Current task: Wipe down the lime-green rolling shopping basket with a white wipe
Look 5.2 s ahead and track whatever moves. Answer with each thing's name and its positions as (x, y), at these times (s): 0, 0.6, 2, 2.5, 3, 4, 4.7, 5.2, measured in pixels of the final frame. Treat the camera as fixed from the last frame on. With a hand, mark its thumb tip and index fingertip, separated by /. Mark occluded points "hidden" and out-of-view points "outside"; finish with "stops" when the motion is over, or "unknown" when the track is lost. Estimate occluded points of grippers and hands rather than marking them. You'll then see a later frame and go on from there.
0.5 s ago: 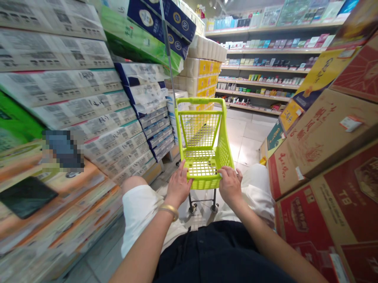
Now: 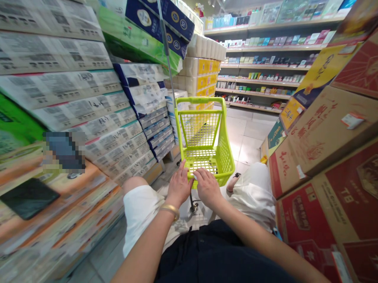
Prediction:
white wipe: (194, 175) (193, 177) (208, 181) (209, 182) (207, 179) (203, 172) (203, 164) (200, 164)
left hand: (190, 178)/(189, 171) (186, 176)/(192, 174) (181, 176)/(187, 175) (174, 174)/(181, 173) (163, 168)/(171, 167) (190, 174)/(189, 180) (189, 177)/(189, 187) (185, 176)/(184, 185)
right hand: (199, 180)/(193, 173) (198, 182)/(191, 173) (211, 184)/(205, 181) (213, 185)/(207, 181) (196, 187)/(191, 183) (208, 176)/(198, 173) (206, 169)/(197, 166) (203, 168)/(195, 165)

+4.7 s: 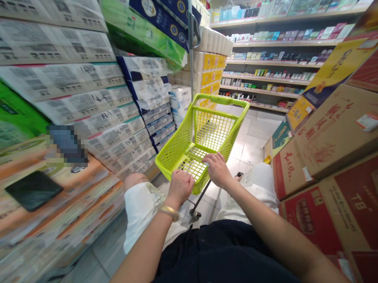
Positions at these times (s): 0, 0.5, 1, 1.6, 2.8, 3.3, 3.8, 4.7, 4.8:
white wipe: (206, 163) (202, 163) (199, 166) (203, 162) (202, 163) (201, 164) (200, 165) (198, 166) (190, 174)
left hand: (192, 175)/(190, 185) (187, 173)/(186, 183) (186, 174)/(185, 183) (186, 174)/(185, 183) (184, 175)/(183, 185) stops
right hand: (209, 167)/(200, 164) (206, 166)/(197, 163) (202, 170)/(194, 168) (206, 166)/(198, 163) (206, 167)/(197, 164) (204, 167)/(196, 166) (204, 168)/(195, 167) (202, 168)/(194, 166) (195, 173)/(188, 173)

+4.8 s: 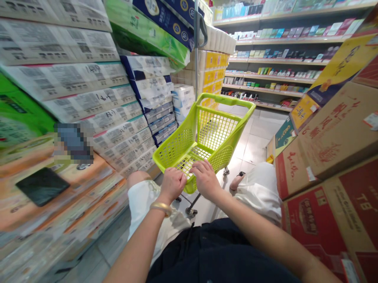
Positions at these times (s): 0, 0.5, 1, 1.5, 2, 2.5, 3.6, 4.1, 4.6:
white wipe: (193, 172) (201, 161) (197, 162) (193, 163) (210, 154) (210, 156) (194, 163) (218, 151) (196, 163)
left hand: (184, 174)/(182, 183) (181, 173)/(179, 184) (184, 168)/(185, 168) (186, 171)/(185, 171) (183, 172)/(182, 176) stops
right hand: (197, 172)/(190, 171) (205, 164)/(197, 161) (187, 168)/(183, 164) (197, 165)/(190, 161) (214, 157)/(206, 154) (214, 158)/(205, 156) (198, 166)/(192, 163) (221, 156)/(212, 151) (202, 165)/(194, 162)

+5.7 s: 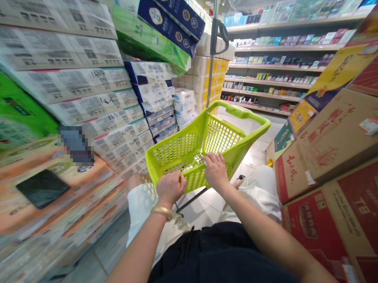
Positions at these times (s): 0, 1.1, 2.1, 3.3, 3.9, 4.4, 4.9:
white wipe: (204, 161) hidden (200, 157) (204, 158) (196, 160) (208, 158) (197, 160)
right hand: (207, 165)/(200, 161) (205, 157)/(204, 159) (200, 158)/(196, 153) (207, 164)/(201, 157) (200, 166)/(194, 160) (210, 161)/(202, 157) (202, 166)/(195, 162)

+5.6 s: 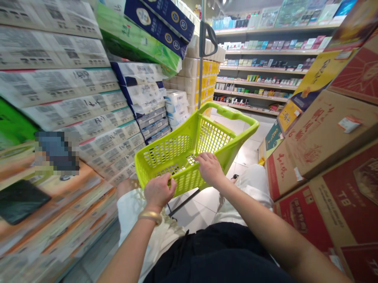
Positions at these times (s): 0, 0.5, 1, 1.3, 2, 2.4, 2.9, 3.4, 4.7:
white wipe: (197, 159) (185, 168) (206, 155) (188, 166) (194, 162) (215, 151) (223, 148) (233, 144) (215, 157)
left hand: (172, 179)/(170, 182) (171, 179)/(169, 183) (172, 179)/(170, 182) (171, 180)/(169, 183) (170, 180)/(168, 183) (167, 178)/(165, 180) (185, 169)/(186, 157) (196, 176)/(199, 161) (193, 179)/(197, 163)
right hand: (201, 164)/(194, 161) (190, 170)/(184, 167) (208, 158)/(202, 156) (190, 169)/(184, 167) (198, 166)/(191, 163) (218, 152)/(211, 151) (208, 158)/(203, 156) (235, 148)/(227, 143) (219, 158)/(210, 156)

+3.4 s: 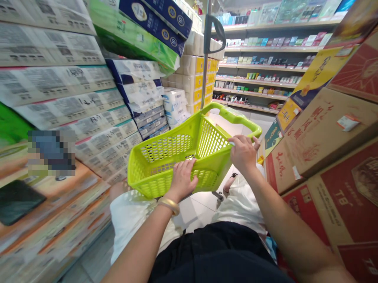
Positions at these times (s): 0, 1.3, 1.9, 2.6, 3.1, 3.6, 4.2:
white wipe: (231, 143) (213, 156) (204, 158) (223, 151) (237, 145) (223, 152) (215, 154)
right hand: (233, 147)/(225, 142) (217, 158)/(208, 155) (211, 161)/(202, 158) (208, 163)/(199, 157) (240, 148)/(230, 145) (228, 154)/(218, 151) (219, 155)/(210, 153)

